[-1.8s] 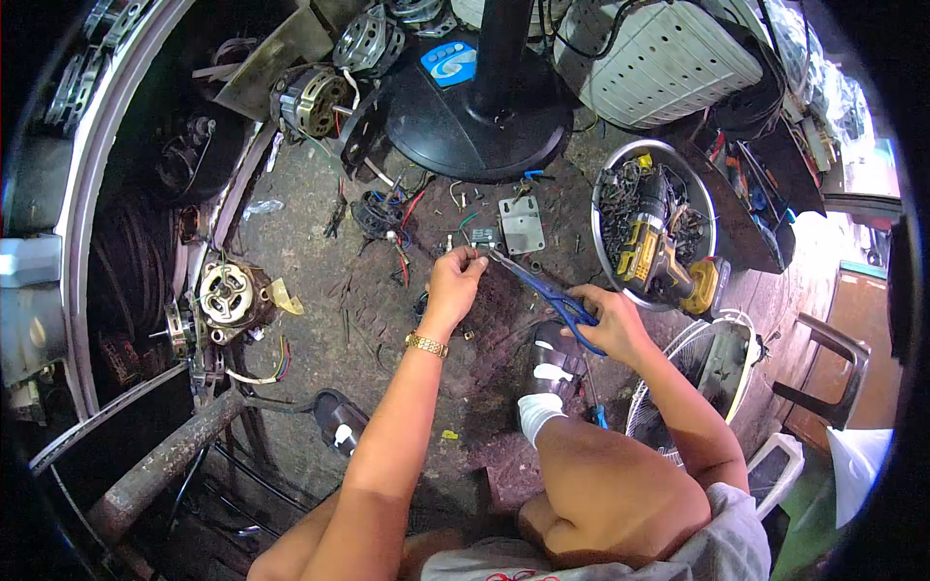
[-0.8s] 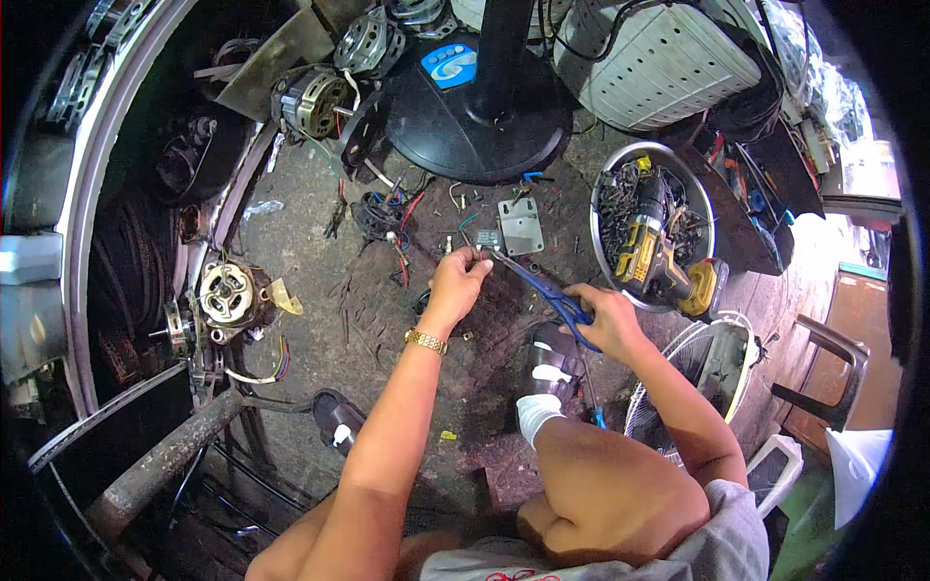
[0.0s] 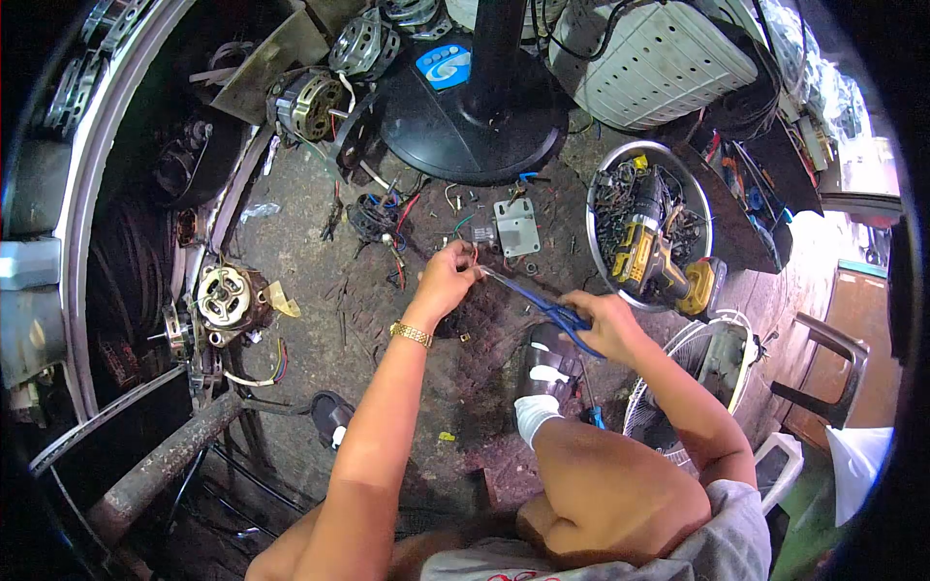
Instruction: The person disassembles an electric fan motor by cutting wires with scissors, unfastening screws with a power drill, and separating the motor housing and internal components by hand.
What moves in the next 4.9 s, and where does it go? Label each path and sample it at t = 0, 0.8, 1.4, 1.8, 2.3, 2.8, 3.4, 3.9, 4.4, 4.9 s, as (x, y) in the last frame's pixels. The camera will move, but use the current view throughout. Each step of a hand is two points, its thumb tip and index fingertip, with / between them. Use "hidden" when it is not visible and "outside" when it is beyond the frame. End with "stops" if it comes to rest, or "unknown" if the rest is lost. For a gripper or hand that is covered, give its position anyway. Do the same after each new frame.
blue-handled scissors: (552, 309) (556, 290) (653, 254) (706, 251) (695, 241) stops
black round motor end cover: (420, 307) (420, 307) (420, 307) (420, 307) (439, 307) (461, 305) (502, 283) (488, 281) (493, 276) (527, 291)
square motor stator with windings: hidden hidden hidden hidden hidden hidden (470, 313) (468, 309) (471, 308) (437, 314)
left hand: (479, 270)/(472, 252) (487, 283)/(478, 250) (468, 241)/(470, 224) (453, 332)/(436, 287) (453, 318)/(410, 273) (454, 329)/(436, 283) (477, 338)/(456, 287) (476, 336)/(455, 286) (486, 331)/(472, 282) (461, 335)/(432, 286)
right hand: (568, 330)/(565, 302) (570, 313)/(567, 283) (644, 281)/(659, 242) (709, 266)/(720, 248) (471, 351)/(454, 284) (464, 340)/(453, 269) (504, 299)/(505, 250) (495, 290)/(494, 260) (503, 285)/(501, 241) (523, 311)/(533, 270)

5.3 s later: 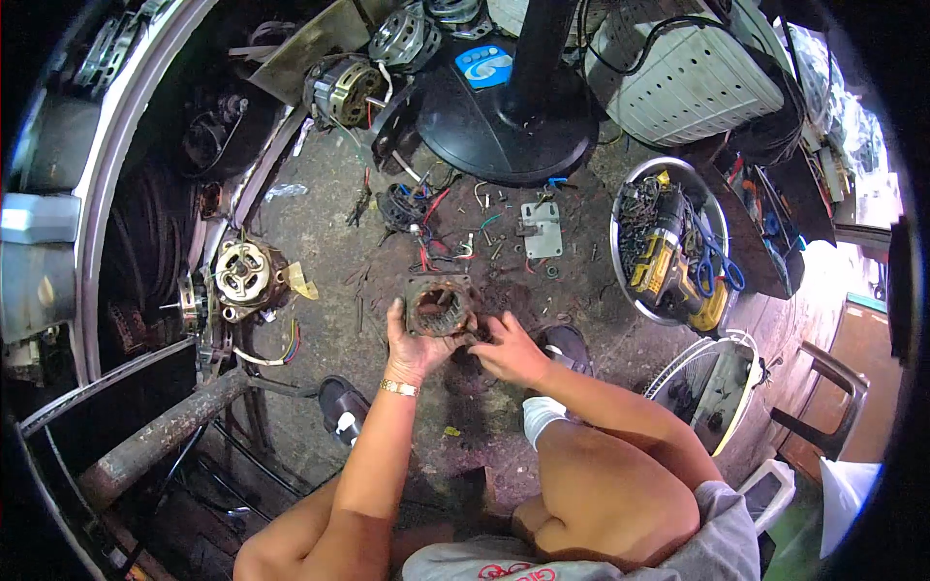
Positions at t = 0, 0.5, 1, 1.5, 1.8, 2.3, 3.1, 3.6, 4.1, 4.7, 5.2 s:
black round motor end cover: (468, 353) (434, 322) stops
square motor stator with windings: (439, 306) (389, 302) (520, 313) stops
motor rotor with shaft and housing: (403, 206) (403, 206) (403, 206) (403, 220) (453, 249) (488, 265) (508, 263) (522, 265) (536, 261) (566, 236) (609, 227)
left hand: (388, 300)/(450, 285) (352, 309)/(384, 273) (393, 256)/(371, 232) (420, 238)/(397, 225) (460, 272)/(432, 241) (481, 312)/(461, 262) (480, 294)/(464, 276) (494, 293)/(480, 283) (510, 289)/(500, 285) (507, 283)/(509, 289) (475, 248)/(463, 239)
right hand: (483, 359)/(472, 341) (461, 317)/(461, 287) (506, 319)/(511, 290) (518, 309)/(526, 278) (532, 236)/(535, 213) (516, 225)/(502, 231) (552, 235)/(534, 228) (567, 234)/(552, 224) (580, 224)/(564, 219) (609, 203)/(595, 196) (647, 212)/(635, 206)

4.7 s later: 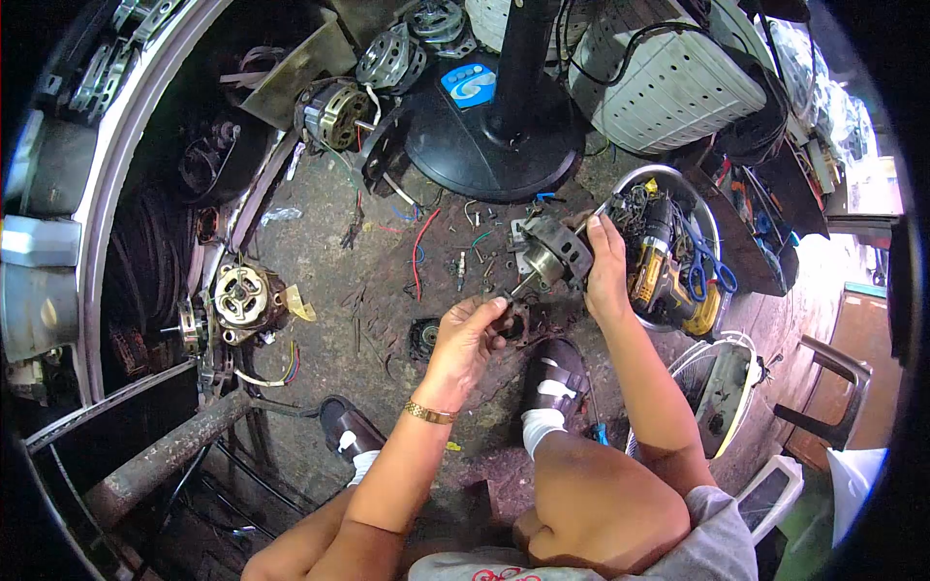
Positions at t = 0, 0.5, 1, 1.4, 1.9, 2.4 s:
motor rotor with shaft and housing: (554, 251) (597, 239) (572, 253) (496, 290) (481, 305) (433, 243)
left hand: (496, 301)/(498, 306) (466, 267)/(454, 258) (481, 252)/(479, 239) (522, 315)/(494, 266) (516, 330)/(468, 272) (412, 253)/(407, 228)
right hand: (594, 216)/(581, 209) (634, 222)/(623, 216) (596, 245)/(575, 233) (532, 267)/(497, 269) (523, 272)/(484, 278) (777, 247)/(776, 239)

